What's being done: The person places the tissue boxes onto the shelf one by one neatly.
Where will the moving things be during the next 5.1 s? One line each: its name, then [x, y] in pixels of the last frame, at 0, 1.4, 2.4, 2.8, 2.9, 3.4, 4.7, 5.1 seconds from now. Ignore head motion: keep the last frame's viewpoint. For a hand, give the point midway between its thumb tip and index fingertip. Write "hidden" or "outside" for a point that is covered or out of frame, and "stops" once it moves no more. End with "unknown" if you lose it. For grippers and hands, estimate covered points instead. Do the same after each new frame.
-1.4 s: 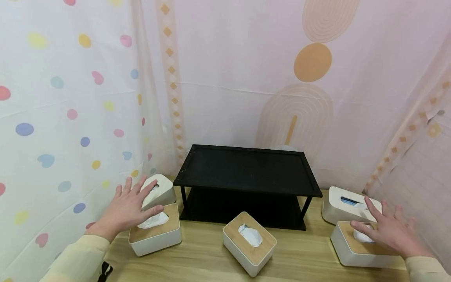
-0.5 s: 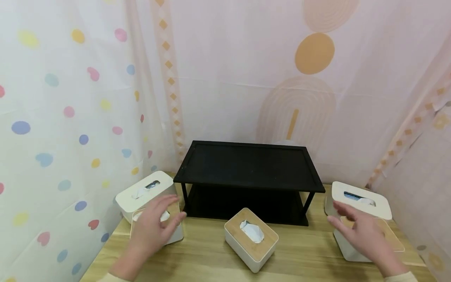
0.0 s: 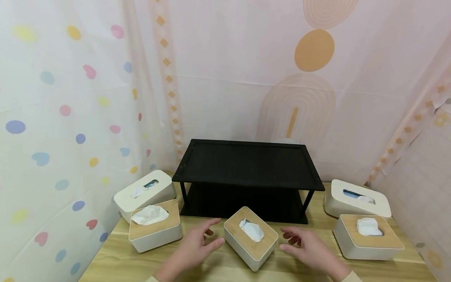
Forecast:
white tissue box with wooden lid: [251, 237] [250, 234] [243, 229] [243, 228] [242, 228] [238, 224] [225, 205] [224, 204]
left hand: [213, 228] [218, 236] [210, 227] [209, 227] [209, 227] [205, 225] [203, 218] [204, 218]
right hand: [269, 236] [261, 239] [258, 232] [257, 226] [257, 225] [251, 220] [233, 208] [231, 206]

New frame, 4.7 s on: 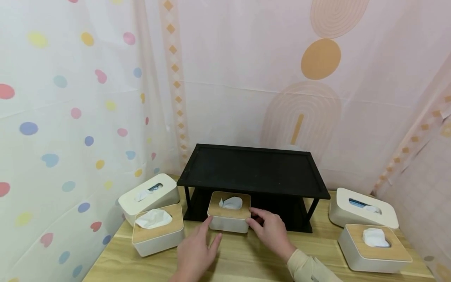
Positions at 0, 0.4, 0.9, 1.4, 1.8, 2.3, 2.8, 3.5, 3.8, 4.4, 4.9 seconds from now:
white tissue box with wooden lid: [229, 211] [228, 209] [219, 203] [213, 201] [210, 200] stops
white tissue box with wooden lid: [159, 229] [159, 229] [159, 229] [159, 229] [159, 229] [159, 229] [159, 229] [159, 229] [157, 229] [176, 232] [225, 238]
left hand: [206, 223] [208, 223] [200, 216] [194, 210] [193, 210] [191, 209] [194, 213] [151, 225] [121, 235] [142, 230] [193, 235]
right hand: [237, 213] [235, 211] [226, 206] [219, 207] [217, 207] [215, 208] [218, 214] [195, 232] [186, 233] [194, 232] [238, 237]

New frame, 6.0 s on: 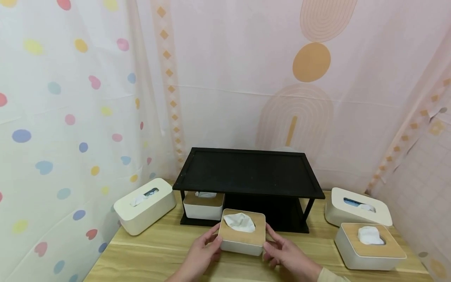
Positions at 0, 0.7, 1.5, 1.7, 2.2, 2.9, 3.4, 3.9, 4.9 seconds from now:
white tissue box with wooden lid: [242, 230] [246, 222] [244, 220] [244, 218] [243, 213] [243, 209] stops
left hand: [211, 227] [216, 221] [214, 224] [215, 218] [217, 219] stops
right hand: [255, 231] [255, 224] [251, 229] [250, 224] [250, 214] [250, 209] [250, 204] stops

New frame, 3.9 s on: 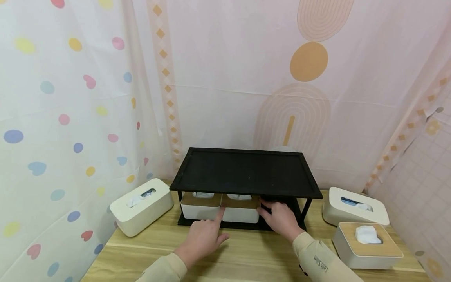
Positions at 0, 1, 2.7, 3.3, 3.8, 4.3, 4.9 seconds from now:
white tissue box with wooden lid: [367, 245] [367, 245] hidden [340, 250] [304, 254] [298, 244] [285, 222]
left hand: [217, 219] [217, 220] [280, 255] [287, 260] [271, 251] [265, 243] [255, 222]

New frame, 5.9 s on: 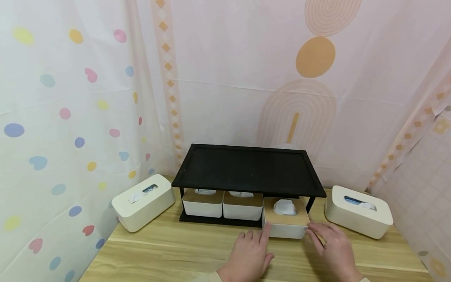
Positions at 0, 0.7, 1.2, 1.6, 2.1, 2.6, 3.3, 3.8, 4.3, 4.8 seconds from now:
white tissue box with wooden lid: [285, 216] [284, 209] [283, 207] stops
left hand: [260, 237] [259, 223] [261, 220] [262, 219] [261, 219] [261, 219] [260, 222] [251, 225] [244, 225] [237, 224]
right hand: [296, 226] [291, 224] [288, 219] [288, 219] [288, 219] [288, 219] [286, 225] [280, 227] [273, 227] [267, 227]

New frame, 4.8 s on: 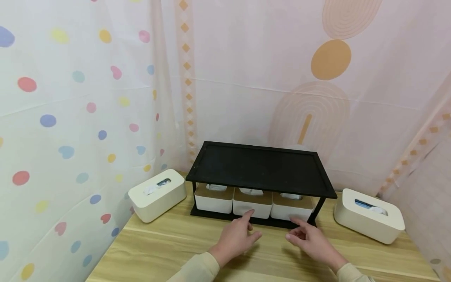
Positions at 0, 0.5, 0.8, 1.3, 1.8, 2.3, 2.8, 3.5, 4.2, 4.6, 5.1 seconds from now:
long cream tissue box: [158, 194] [158, 194] [158, 194] [158, 194] [158, 194] [160, 192] [154, 207] [173, 229] [223, 238] [242, 238] [243, 239]
left hand: [247, 220] [229, 217] [212, 216] [167, 218] [145, 199] [145, 191] [134, 206] [152, 223] [194, 232] [208, 233] [205, 233]
right hand: [276, 225] [262, 222] [251, 221] [232, 220] [228, 222] [229, 224] [228, 225] [212, 230] [242, 235] [262, 233] [264, 233]

